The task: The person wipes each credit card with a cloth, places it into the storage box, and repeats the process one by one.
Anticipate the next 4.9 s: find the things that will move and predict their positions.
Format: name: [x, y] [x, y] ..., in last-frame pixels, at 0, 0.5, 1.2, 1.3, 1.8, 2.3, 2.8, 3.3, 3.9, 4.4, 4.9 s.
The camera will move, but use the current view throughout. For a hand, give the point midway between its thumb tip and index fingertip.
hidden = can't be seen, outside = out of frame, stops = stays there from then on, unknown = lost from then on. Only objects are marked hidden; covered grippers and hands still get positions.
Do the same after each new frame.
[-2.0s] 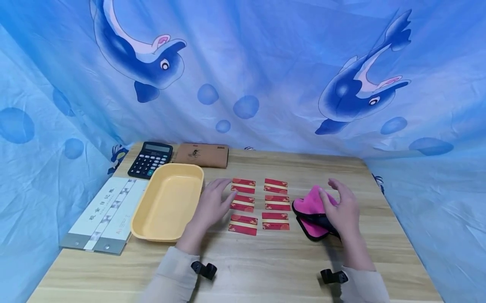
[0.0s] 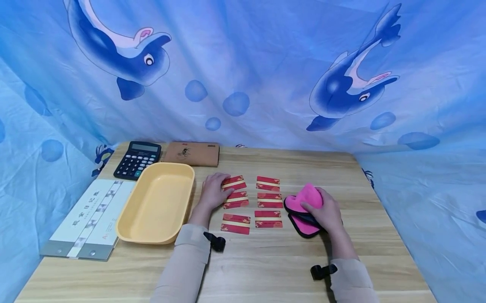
pink cloth with black trim: [305, 210] [304, 209] [307, 212] [306, 213] [288, 215] [275, 208] [268, 206] [287, 206] [289, 204] [280, 204] [264, 199]
red and gold credit card: [234, 183] [236, 183] [237, 179] [240, 178] [250, 181] [263, 188] [256, 187] [253, 181] [251, 176] [259, 177] [268, 171]
left hand: [227, 182] [230, 182] [232, 179] [234, 178] [244, 179] [261, 187] [255, 188] [238, 173] [242, 179] [248, 178] [251, 177]
right hand: [307, 195] [307, 196] [312, 196] [311, 196] [285, 195] [267, 187] [262, 186] [284, 187] [289, 185] [275, 183] [254, 178]

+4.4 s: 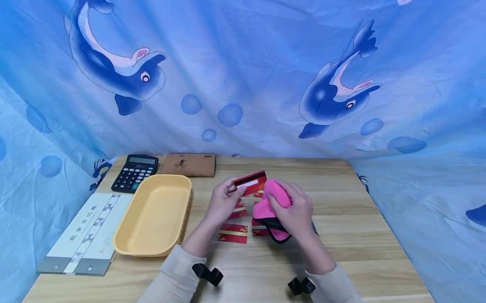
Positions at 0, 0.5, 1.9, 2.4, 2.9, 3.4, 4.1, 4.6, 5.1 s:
pink cloth with black trim: [272, 209] [256, 204] [278, 201] [288, 200] [290, 201] [290, 203] [291, 205] [292, 205] [298, 208]
red and gold credit card: [251, 183] [259, 176] [238, 178] [199, 164] [175, 172] [169, 182] [169, 191] [168, 196] [168, 196]
left hand: [242, 185] [245, 183] [225, 178] [184, 165] [158, 171] [151, 183] [153, 189] [150, 184] [200, 170]
right hand: [267, 189] [247, 184] [277, 180] [287, 180] [291, 182] [292, 184] [290, 185] [291, 187] [299, 189]

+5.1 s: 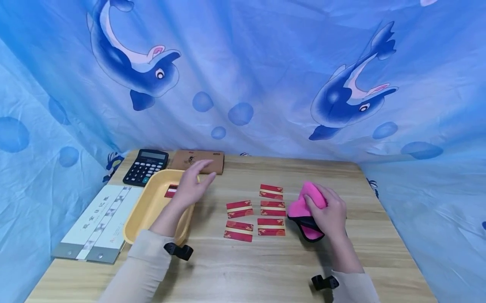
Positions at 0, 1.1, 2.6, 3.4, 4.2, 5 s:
pink cloth with black trim: [306, 210] [309, 211] [314, 215] [303, 213] [277, 203] [279, 204]
red and gold credit card: [271, 192] [271, 192] [270, 193] [267, 178] [270, 184] [266, 189]
left hand: [210, 167] [258, 188] [262, 193] [254, 179] [265, 182] [255, 183]
right hand: [307, 191] [312, 193] [318, 196] [304, 195] [272, 183] [279, 183]

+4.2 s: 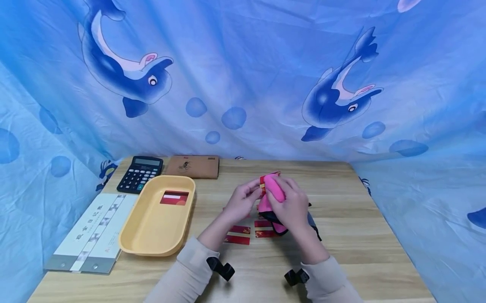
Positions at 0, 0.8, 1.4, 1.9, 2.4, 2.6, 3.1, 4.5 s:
pink cloth with black trim: [272, 203] [274, 204] [288, 205] [291, 203] [290, 202] [280, 203] [259, 202] [271, 201]
red and gold credit card: [264, 184] [260, 189] [248, 179] [251, 176] [246, 177] [250, 176] [268, 174] [256, 184]
left hand: [259, 183] [249, 185] [233, 174] [235, 178] [236, 181] [238, 179] [251, 181] [245, 184]
right hand: [266, 184] [273, 183] [287, 184] [294, 183] [292, 182] [281, 183] [252, 183] [272, 181]

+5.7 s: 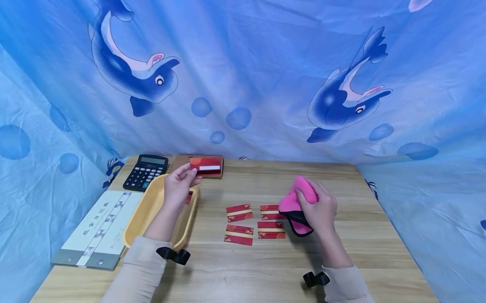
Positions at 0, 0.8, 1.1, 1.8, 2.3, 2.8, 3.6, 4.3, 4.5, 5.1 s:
pink cloth with black trim: [297, 205] [303, 207] [304, 207] [304, 207] [304, 209] stops
red and gold credit card: [206, 167] [177, 175] [178, 183] [180, 194] stops
left hand: [189, 166] [158, 176] [159, 183] [161, 191] [163, 183] [196, 174] [230, 190] [230, 206] [231, 210] [230, 211]
right hand: [299, 186] [306, 188] [308, 188] [309, 188] [308, 190] [311, 190] stops

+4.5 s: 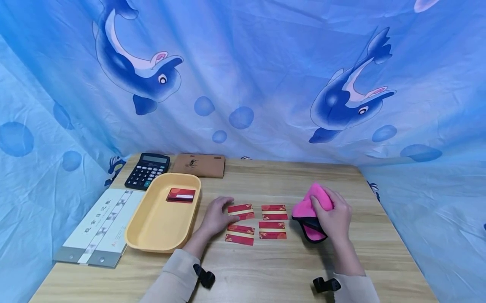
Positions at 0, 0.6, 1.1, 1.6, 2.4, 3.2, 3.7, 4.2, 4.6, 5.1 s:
pink cloth with black trim: [310, 211] [308, 212] [309, 214] [307, 215] [282, 211] [270, 208] [266, 208] [273, 206] [286, 205] [294, 206]
red and gold credit card: [241, 212] [240, 211] [240, 211] [240, 209] [262, 190] [260, 192] [277, 181] [261, 190] [257, 184] [255, 181]
left hand: [232, 209] [232, 211] [233, 210] [235, 207] [252, 193] [256, 188] [258, 186] [256, 188] [245, 181] [239, 180]
right hand: [316, 193] [313, 194] [311, 195] [308, 196] [281, 192] [268, 189] [258, 193] [271, 187] [285, 185] [296, 187]

